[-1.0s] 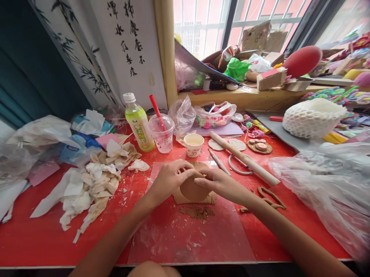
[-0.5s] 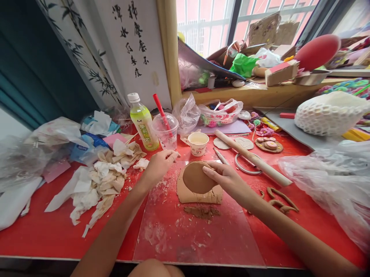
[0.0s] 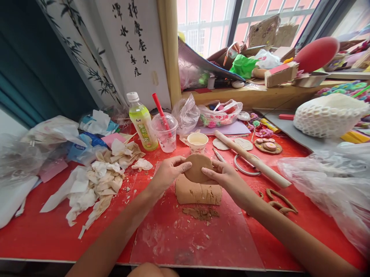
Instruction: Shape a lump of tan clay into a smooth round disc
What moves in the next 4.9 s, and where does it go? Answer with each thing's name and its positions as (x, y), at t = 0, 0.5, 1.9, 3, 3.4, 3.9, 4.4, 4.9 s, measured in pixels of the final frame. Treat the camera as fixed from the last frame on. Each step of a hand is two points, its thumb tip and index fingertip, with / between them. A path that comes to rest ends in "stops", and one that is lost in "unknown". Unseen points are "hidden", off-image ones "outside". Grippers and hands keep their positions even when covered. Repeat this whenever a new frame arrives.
left hand: (193, 162)/(193, 166) (200, 173)/(195, 167) (197, 165)/(197, 163) (194, 163)/(194, 166) (191, 161)/(193, 162) stops
right hand: (201, 169)/(196, 163) (199, 169)/(198, 173) (202, 167)/(199, 168) (201, 169)/(199, 170) (198, 172)/(194, 170) (205, 163)/(199, 160) stops

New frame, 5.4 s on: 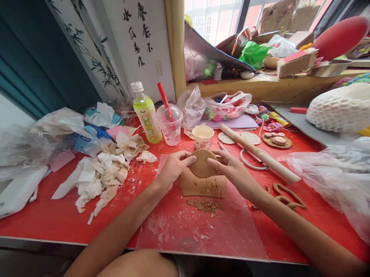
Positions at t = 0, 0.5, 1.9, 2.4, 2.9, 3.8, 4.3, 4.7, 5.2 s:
left hand: (199, 157)/(198, 160) (198, 155)/(197, 158) (201, 157)/(199, 156) (199, 156)/(197, 160) (199, 155)/(198, 159) (199, 156)/(197, 153) (203, 162)/(199, 161) (205, 163)/(198, 160) (201, 158)/(199, 162)
right hand: (208, 159)/(203, 155) (207, 161)/(204, 156) (207, 160)/(204, 161) (207, 160)/(204, 159) (206, 162)/(201, 160) (205, 163)/(201, 163) (205, 165)/(201, 163) (208, 160)/(204, 160) (203, 166)/(200, 164)

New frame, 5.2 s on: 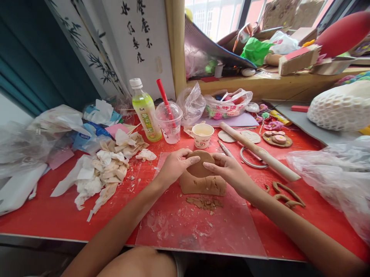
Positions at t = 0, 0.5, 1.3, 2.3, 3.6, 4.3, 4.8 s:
tan clay disc: (201, 164) (200, 161) (206, 158) (205, 162) (204, 164) (203, 160) (200, 158)
left hand: (200, 156)/(198, 160) (197, 152)/(198, 156) (199, 153)/(205, 150) (197, 151)/(202, 153) (197, 153)/(197, 162) (201, 157)/(200, 158) (198, 154)/(199, 155)
right hand: (203, 164)/(200, 162) (207, 158)/(204, 159) (211, 154)/(205, 154) (209, 156)/(204, 156) (208, 158)/(203, 159) (210, 155)/(207, 153) (208, 157)/(203, 156)

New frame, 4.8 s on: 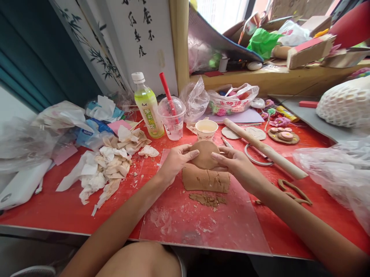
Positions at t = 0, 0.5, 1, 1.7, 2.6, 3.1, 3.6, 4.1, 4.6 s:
right hand: (212, 153)/(206, 152) (216, 149)/(209, 148) (213, 151)/(217, 157) (210, 155)/(211, 157) (211, 154)/(207, 153) (213, 152)/(208, 153) (210, 155)/(207, 157) (213, 150)/(206, 148) (211, 155)/(206, 152)

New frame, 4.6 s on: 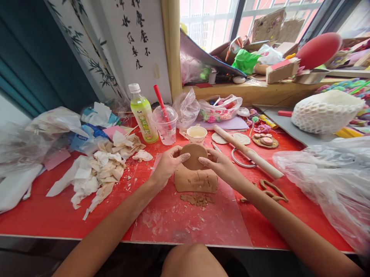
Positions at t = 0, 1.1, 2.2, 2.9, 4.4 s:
tan clay disc: (194, 157) (195, 160) (196, 159) (206, 155) (203, 160)
left hand: (193, 154)/(192, 153) (195, 160)/(193, 156) (196, 157)/(195, 156) (200, 170)/(203, 145) (202, 180)/(201, 143)
right hand: (200, 158)/(196, 156) (199, 158)/(197, 158) (203, 154)/(196, 145) (212, 145)/(197, 144) (212, 146)/(193, 145)

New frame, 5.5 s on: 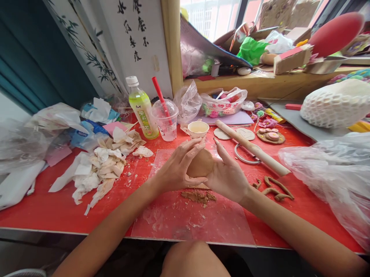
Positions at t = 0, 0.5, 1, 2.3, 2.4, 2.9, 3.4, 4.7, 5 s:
tan clay disc: (200, 163) (205, 153) (194, 158) (192, 151) (194, 151) (197, 157) (198, 155) (193, 158) (195, 158)
left hand: (206, 180)/(206, 145) (200, 155)/(194, 147) (194, 149)/(194, 148) (192, 149)/(192, 145) (195, 151)/(193, 146) (194, 150)/(194, 150) (194, 150)/(192, 154) (193, 150)/(194, 150) (194, 151)/(195, 153)
right hand: (214, 144)/(193, 150) (219, 141)/(204, 136) (198, 156)/(197, 160) (200, 156)/(197, 151) (203, 152)/(200, 146) (202, 152)/(200, 153) (203, 152)/(201, 152) (197, 160)/(196, 156) (199, 156)/(197, 153)

